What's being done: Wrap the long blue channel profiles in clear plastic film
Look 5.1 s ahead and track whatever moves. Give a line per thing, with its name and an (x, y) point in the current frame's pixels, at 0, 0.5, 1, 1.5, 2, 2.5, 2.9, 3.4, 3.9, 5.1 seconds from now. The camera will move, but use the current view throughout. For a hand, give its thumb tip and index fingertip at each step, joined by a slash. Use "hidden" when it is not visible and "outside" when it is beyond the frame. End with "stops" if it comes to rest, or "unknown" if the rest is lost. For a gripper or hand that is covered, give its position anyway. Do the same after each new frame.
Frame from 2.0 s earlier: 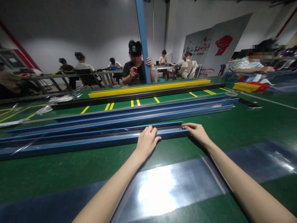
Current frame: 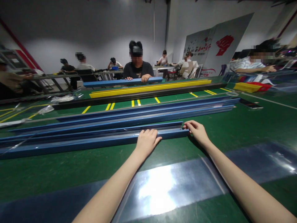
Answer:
long blue channel profile: (95, 139) (94, 140) (94, 139) (95, 140) (94, 140) (94, 139) (100, 138) stops
left hand: (161, 138)/(156, 136) (161, 138)/(155, 136) (161, 138)/(156, 136) (161, 138)/(155, 135) (160, 137)/(157, 133) (159, 136)/(156, 131) (158, 137)/(153, 130) (158, 136)/(152, 133) stops
right hand: (186, 124)/(184, 125) (168, 135)/(167, 133) (167, 135)/(169, 134) (165, 135)/(166, 136) (169, 135)/(167, 136) (176, 133)/(173, 133) (184, 130)/(182, 131) (184, 131)/(183, 130) (171, 133)/(171, 128) (171, 133)/(172, 128)

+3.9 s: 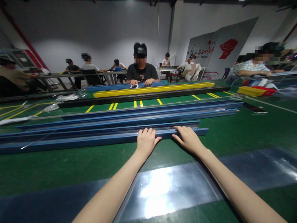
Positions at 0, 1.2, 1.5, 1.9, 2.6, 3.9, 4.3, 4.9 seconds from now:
right hand: (173, 135)/(173, 130) (173, 135)/(174, 129) (173, 135)/(173, 129) (173, 135)/(173, 130) (173, 135)/(173, 130) (173, 135)/(173, 131) (173, 135)/(174, 133) (166, 135)/(167, 134)

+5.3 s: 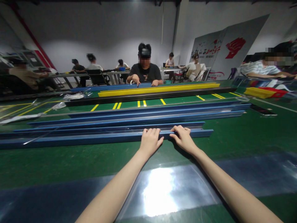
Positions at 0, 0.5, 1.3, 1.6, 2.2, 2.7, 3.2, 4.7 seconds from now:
long blue channel profile: (108, 135) (111, 135) (115, 135) (114, 135) (113, 135) (111, 135) (110, 135) (114, 136)
left hand: (163, 137)/(160, 133) (163, 137)/(163, 131) (165, 138)/(159, 134) (165, 138)/(159, 133) (160, 132)/(157, 132) (161, 130)/(158, 132) (161, 131)/(156, 132) (154, 139)/(149, 135)
right hand: (172, 133)/(171, 134) (183, 132)/(183, 133) (182, 134)/(182, 132) (174, 136)/(174, 134) (176, 138)/(174, 131) (182, 138)/(180, 129) (184, 139)/(182, 130) (169, 132)/(171, 134)

